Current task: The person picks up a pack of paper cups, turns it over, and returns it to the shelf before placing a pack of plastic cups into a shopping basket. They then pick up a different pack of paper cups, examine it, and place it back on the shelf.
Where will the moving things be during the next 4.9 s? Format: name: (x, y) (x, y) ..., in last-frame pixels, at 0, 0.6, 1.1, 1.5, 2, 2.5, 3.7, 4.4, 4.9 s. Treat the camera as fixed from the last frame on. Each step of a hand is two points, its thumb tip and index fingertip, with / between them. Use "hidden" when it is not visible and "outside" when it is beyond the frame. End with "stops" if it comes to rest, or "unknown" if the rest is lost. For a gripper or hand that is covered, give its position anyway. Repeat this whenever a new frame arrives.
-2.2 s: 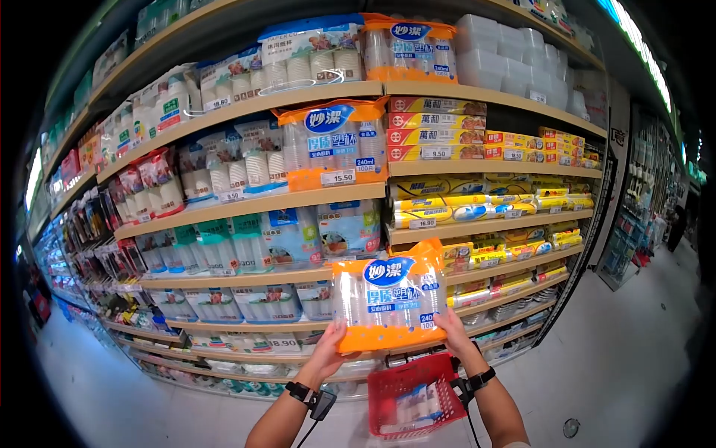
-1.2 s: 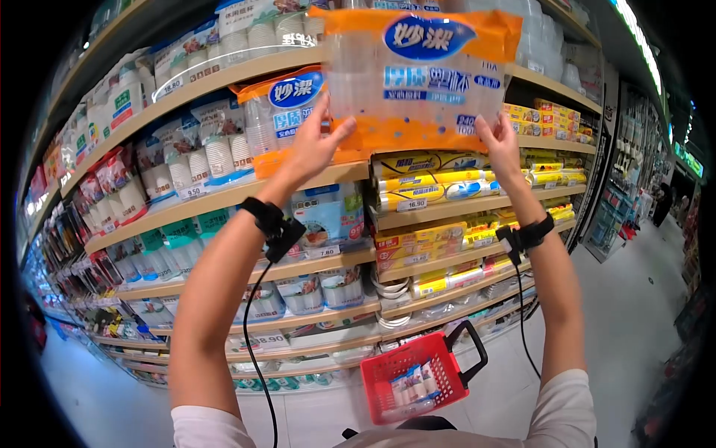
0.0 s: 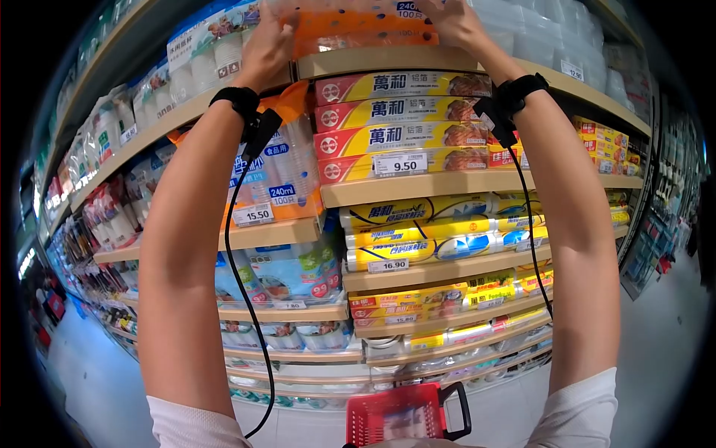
orange pack of clear plastic cups: (360, 16) (369, 16) (375, 21) (378, 17) outside outside (367, 3) outside (358, 0)
left hand: (287, 19)/(274, 10) (287, 12)/(280, 19) (287, 11)/(279, 24) (288, 14)/(278, 27) (291, 13)/(281, 35) (292, 14)/(286, 35) (295, 14)/(283, 37) (298, 16)/(282, 2) (299, 18)/(281, 7)
right hand: outside outside outside/(434, 7) outside/(439, 14) outside/(435, 10) outside/(433, 4) outside/(427, 8) outside (431, 5)/outside

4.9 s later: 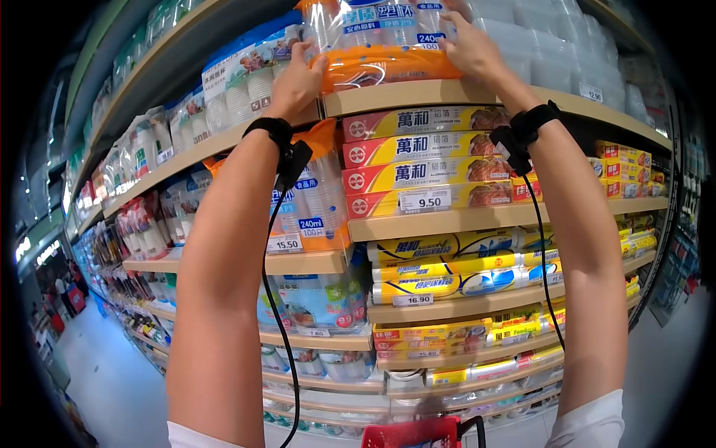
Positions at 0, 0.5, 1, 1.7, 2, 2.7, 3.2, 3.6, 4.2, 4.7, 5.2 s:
left hand: (324, 56)/(306, 44) (300, 57)/(294, 50) (280, 281)/(278, 258) outside outside outside outside outside outside outside outside
right hand: (447, 38)/(445, 16) (471, 46)/(464, 28) (402, 268)/(412, 245) outside outside outside outside outside outside outside outside

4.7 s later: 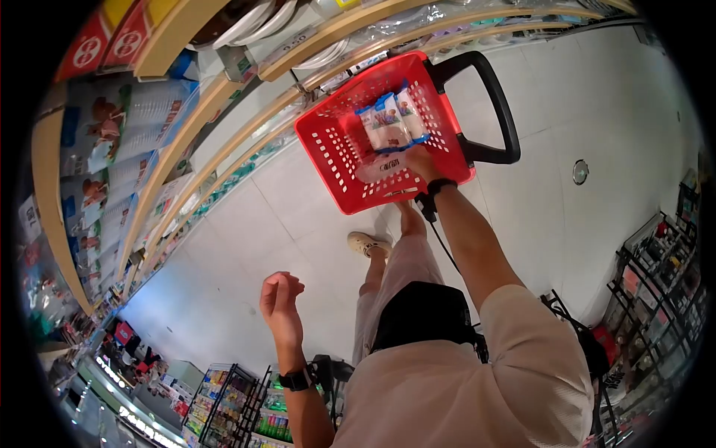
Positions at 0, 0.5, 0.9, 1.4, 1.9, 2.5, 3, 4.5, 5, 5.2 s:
blue and white pack of paper cups: (387, 122) (387, 122) (383, 121) (381, 120) (378, 119) (373, 139) (304, 222) (186, 331) (178, 325) (180, 322)
left hand: (281, 279)/(286, 276) (312, 238)/(313, 233) (318, 233)/(318, 229) (312, 245)/(312, 240) (303, 247)/(304, 241) (225, 259)/(229, 251) (159, 293)/(162, 286) (164, 372)/(146, 344) (158, 355)/(150, 329) (158, 352)/(151, 327)
right hand: (405, 159)/(409, 158) (393, 137)/(401, 133) (402, 133)/(404, 130) (387, 131)/(401, 123) (371, 129)/(389, 123) (380, 154)/(391, 135) (316, 254)/(331, 228) (223, 374)/(213, 322) (196, 372)/(187, 335) (198, 368)/(189, 329)

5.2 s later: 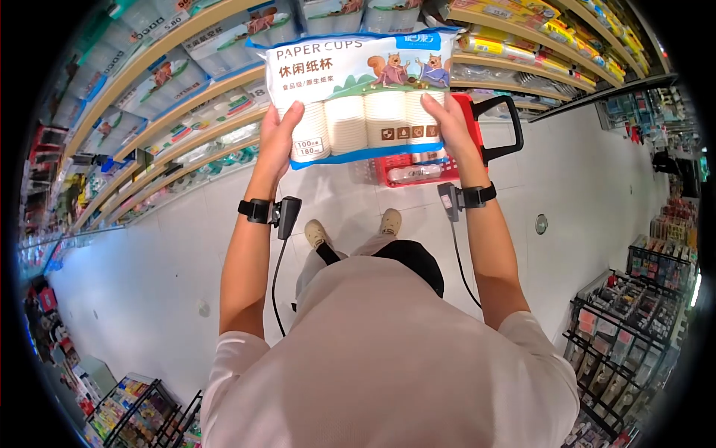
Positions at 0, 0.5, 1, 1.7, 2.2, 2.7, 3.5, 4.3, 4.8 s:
blue and white pack of paper cups: (358, 97) (356, 101) (351, 100) (353, 92) (370, 112) (353, 106) (356, 125) (376, 128) (366, 115)
left hand: (298, 102)/(298, 92) (299, 116)/(297, 105) (279, 126)/(293, 106) (389, 158)/(365, 111) (288, 108)/(292, 96) (289, 146)/(277, 102) (241, 111)/(242, 96) (307, 137)/(306, 116) (274, 135)/(304, 121)
right hand: (424, 95)/(420, 81) (423, 93)/(417, 84) (436, 89)/(418, 82) (360, 135)/(369, 97) (447, 135)/(421, 112) (409, 130)/(412, 100) (417, 159)/(421, 114) (438, 131)/(427, 120) (448, 119)/(432, 105)

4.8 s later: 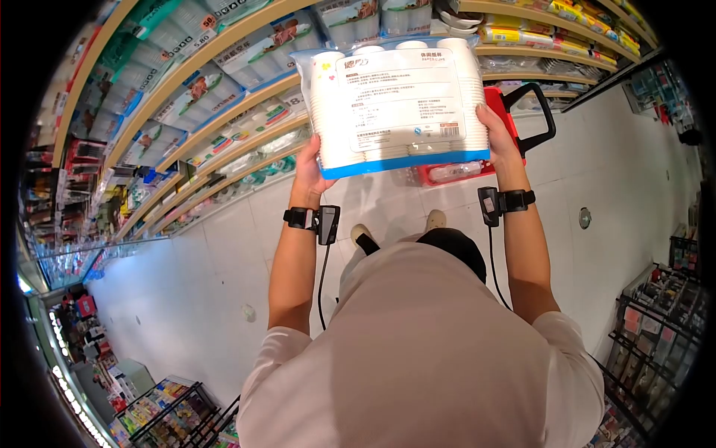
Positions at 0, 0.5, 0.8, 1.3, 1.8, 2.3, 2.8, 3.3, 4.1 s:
blue and white pack of paper cups: (396, 108) (386, 93) (404, 97) (402, 115) (385, 99) (379, 84) (386, 101) (388, 104) (385, 60)
left hand: (311, 133)/(338, 119) (401, 130)/(375, 97) (421, 163)/(412, 126) (307, 143)/(326, 131) (293, 109)/(324, 106) (299, 132)/(316, 108) (277, 99)/(276, 78) (271, 84)/(285, 86) (239, 35)/(265, 27)
right hand: (474, 104)/(458, 94) (405, 118)/(416, 92) (418, 120)/(435, 94) (463, 127)/(454, 111) (467, 78)/(435, 80) (464, 91)/(449, 72) (455, 119)/(453, 82) (456, 135)/(456, 89) (454, 68)/(458, 44)

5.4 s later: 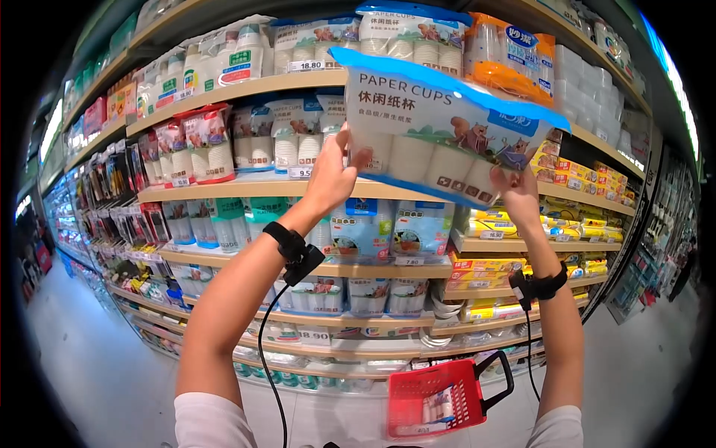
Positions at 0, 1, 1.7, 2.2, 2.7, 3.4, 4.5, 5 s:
blue and white pack of paper cups: (442, 129) (278, 40) (305, 46) (310, 49) (312, 53) (297, 50) hidden hidden
left hand: (365, 152)/(356, 133) (237, 67)/(239, 60) (256, 44)/(250, 42) (274, 48)/(261, 42) (275, 54)/(271, 55) (264, 56)/(263, 49) (223, 291)/(224, 299) (282, 335)/(291, 333)
right hand: (491, 168)/(500, 158) (332, 29)/(355, 13) (343, 43)/(351, 41) (344, 39)/(361, 35) (350, 46)/(360, 46) (344, 56)/(352, 51) (393, 385)/(394, 390) outside

